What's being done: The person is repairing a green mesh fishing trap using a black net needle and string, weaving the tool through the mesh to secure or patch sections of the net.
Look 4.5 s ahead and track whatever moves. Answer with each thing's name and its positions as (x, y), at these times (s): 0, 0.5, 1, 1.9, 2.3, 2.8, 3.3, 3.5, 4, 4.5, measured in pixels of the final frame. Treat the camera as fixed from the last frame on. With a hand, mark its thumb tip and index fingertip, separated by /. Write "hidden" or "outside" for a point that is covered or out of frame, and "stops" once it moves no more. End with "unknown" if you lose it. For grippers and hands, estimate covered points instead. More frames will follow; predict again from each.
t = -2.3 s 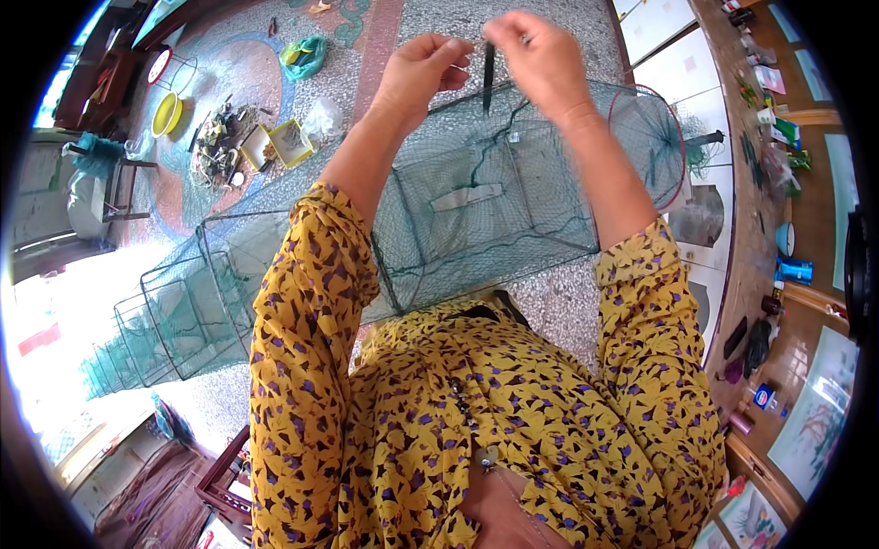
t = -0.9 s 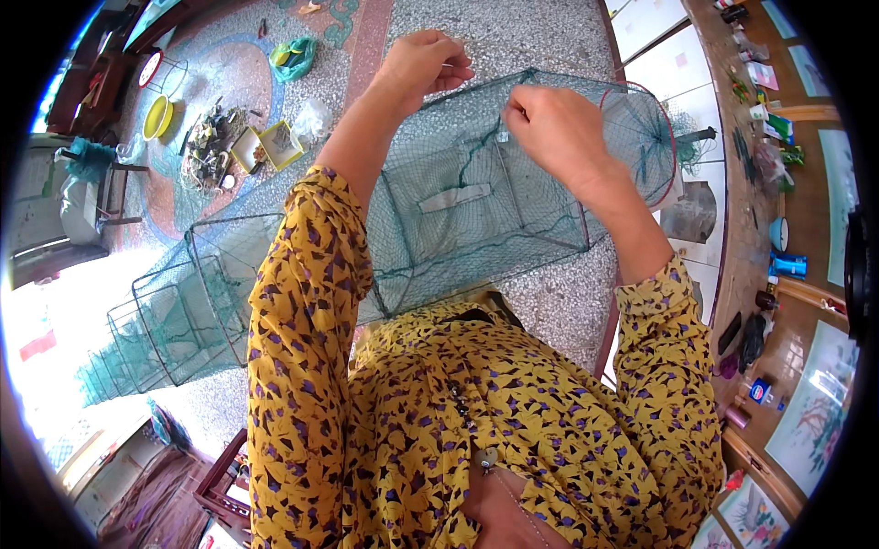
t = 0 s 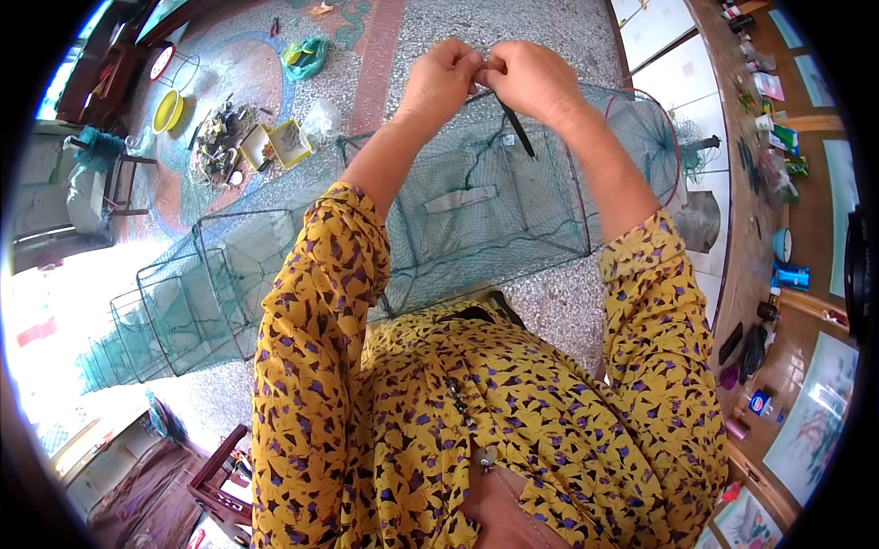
dark net needle wound with string: (516, 126) (429, 17) (709, 12) (556, 104) (511, 137) (518, 8) (606, 40) (644, 60) (568, 173) (537, 158)
left hand: (477, 55)/(481, 69) (472, 79)/(481, 80) (485, 51)/(493, 67) (487, 63)/(493, 72) (487, 40)/(492, 53) (484, 49)/(491, 60) (512, 64)/(517, 73) (485, 41)/(492, 54) (491, 38)/(497, 51) (501, 60)/(504, 68)
right hand: (479, 74)/(500, 76) outside unknown

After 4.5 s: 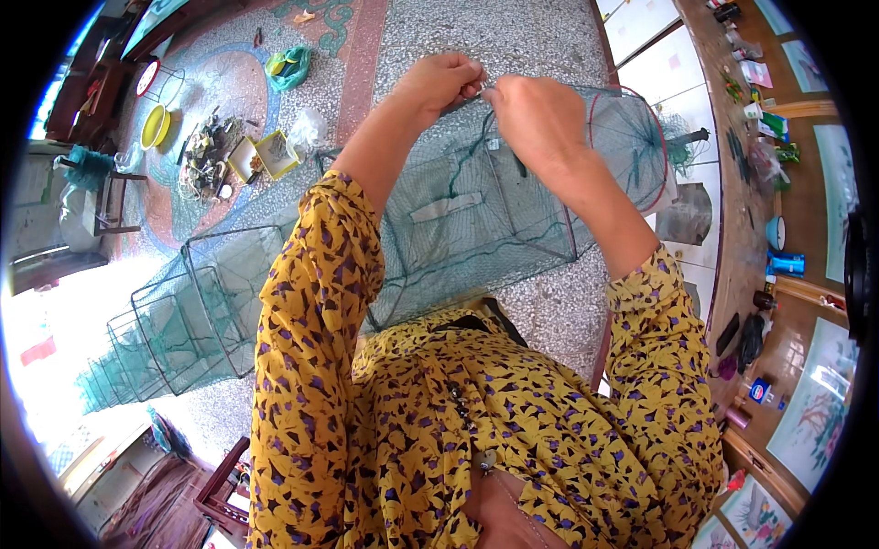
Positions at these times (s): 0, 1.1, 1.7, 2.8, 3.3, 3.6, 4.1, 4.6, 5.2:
dark net needle wound with string: (521, 165) hidden (559, 175) hidden (511, 105) (504, 11) (693, 43) (607, 89) (556, 86)
left hand: (481, 65)/(484, 73) (492, 59)/(497, 71) (484, 49)/(487, 59) (486, 49)/(491, 60) (484, 65)/(487, 73) (491, 63)/(497, 71) (506, 67)/(513, 74) (482, 59)/(489, 68) (484, 74)/(490, 79)

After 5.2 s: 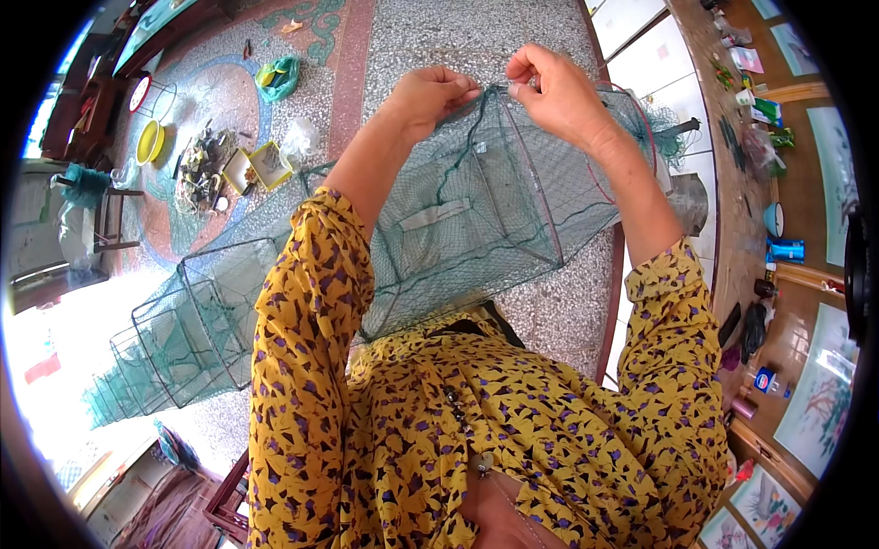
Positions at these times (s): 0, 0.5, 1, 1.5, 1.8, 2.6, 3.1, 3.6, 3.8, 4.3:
dark net needle wound with string: (538, 86) (569, 112) (518, 95) (490, 81) (553, 94) (469, 82) (501, 64) (584, 27) (637, 86) (472, 122)
long green mesh fishing trap: (387, 237) (387, 240) (365, 237) (360, 232) (360, 231) (365, 232) (368, 229) (368, 227) (366, 230) (302, 246)
left hand: (466, 78)/(473, 83) (470, 89)/(476, 90) (433, 84)/(441, 82) (419, 66)/(426, 68) (427, 68)/(434, 69) (436, 77)/(444, 75) (442, 65)/(455, 62) (469, 66)/(486, 60) (473, 67)/(478, 70) (399, 181)/(390, 172)
right hand: (510, 86)/(515, 74) (467, 83)/(487, 84) (404, 74)/(430, 78) (512, 88)/(523, 88) (570, 101)/(580, 97) (474, 64)/(483, 60) (360, 59)/(373, 59) unknown

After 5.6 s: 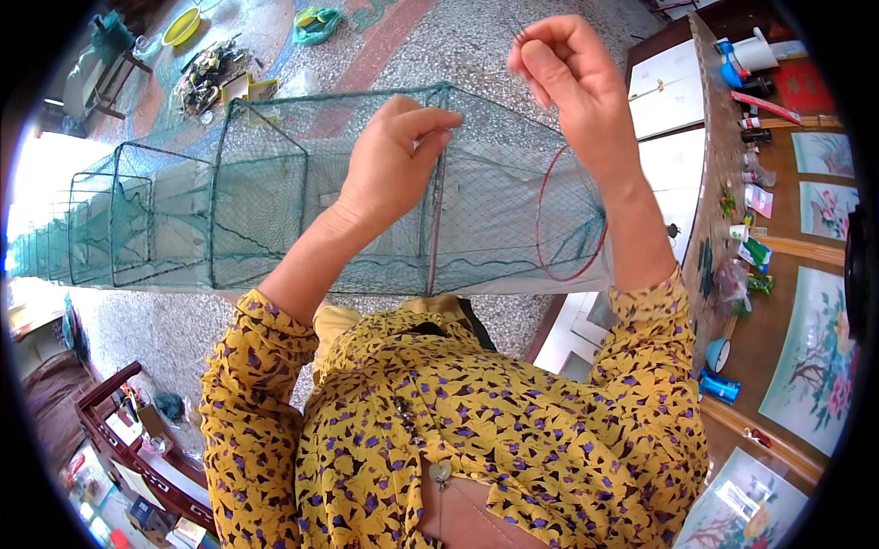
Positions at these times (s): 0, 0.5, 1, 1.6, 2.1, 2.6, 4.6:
dark net needle wound with string: (538, 58) (506, 76) (453, 92) (511, 3) (640, 89) (545, 88) (779, 167)
left hand: (442, 135)/(454, 119) (445, 143)/(456, 124) (451, 144)/(452, 125) (440, 144)/(408, 84) (438, 138)/(440, 100) (430, 142)/(415, 117) (431, 133)/(430, 99)
right hand: (519, 60)/(510, 51) (471, 92)/(473, 87) (421, 105)/(429, 93) outside (584, 63)/(583, 67) (508, 82)/(509, 82) unknown

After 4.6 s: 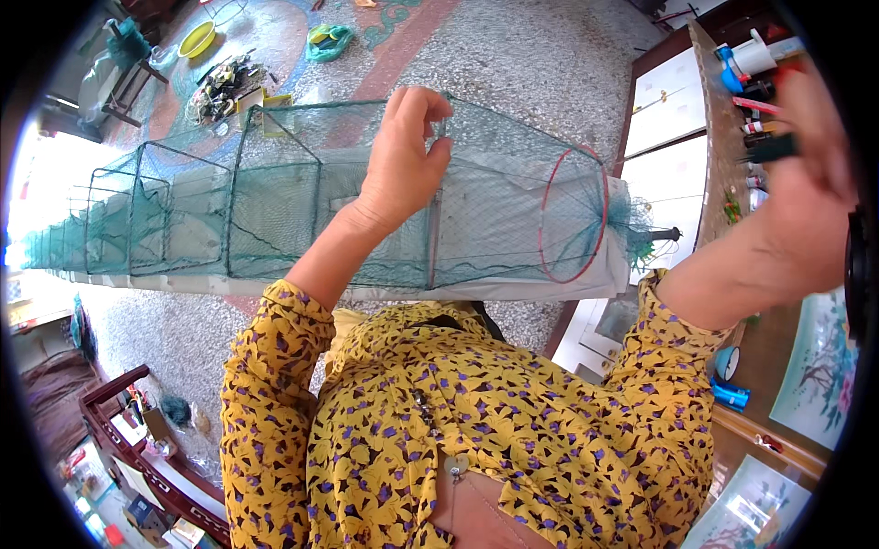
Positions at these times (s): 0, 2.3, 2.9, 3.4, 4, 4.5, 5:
dark net needle wound with string: (776, 148) (781, 181) (523, 117) (483, 121) (581, 103) (742, 106) (535, 103)
left hand: (446, 139)/(445, 106) (447, 144)/(457, 101) (441, 158)/(430, 140) (449, 158)/(422, 138) (460, 155)/(427, 128) (449, 159)/(450, 101) (441, 160)/(432, 145)

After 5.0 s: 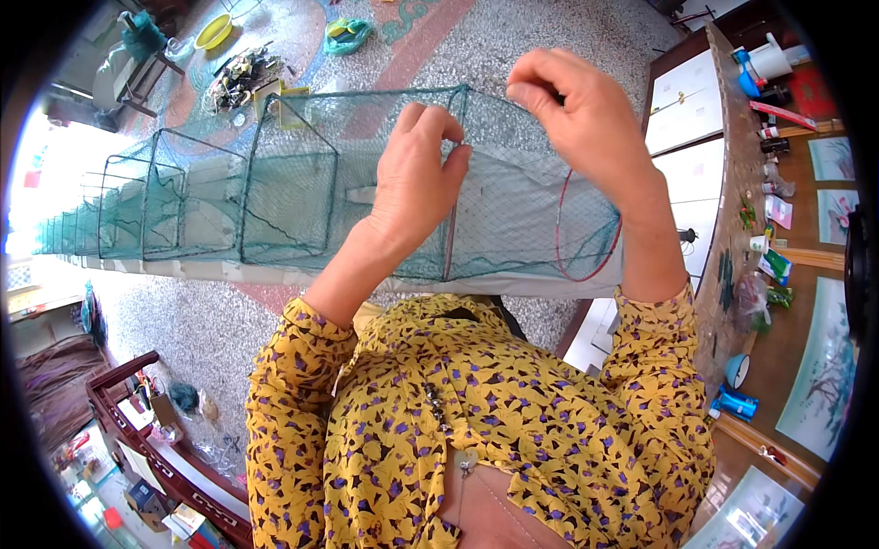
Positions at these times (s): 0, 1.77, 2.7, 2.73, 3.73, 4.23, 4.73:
dark net needle wound with string: (555, 96) (695, 78) (502, 134) (497, 134) (519, 48) (630, 96) (534, 133)
left hand: (459, 151)/(451, 136) (471, 159)/(479, 112) (468, 169)/(443, 155) (467, 169)/(443, 156) (473, 166)/(436, 132) (473, 158)/(485, 145) (458, 181)/(445, 156)

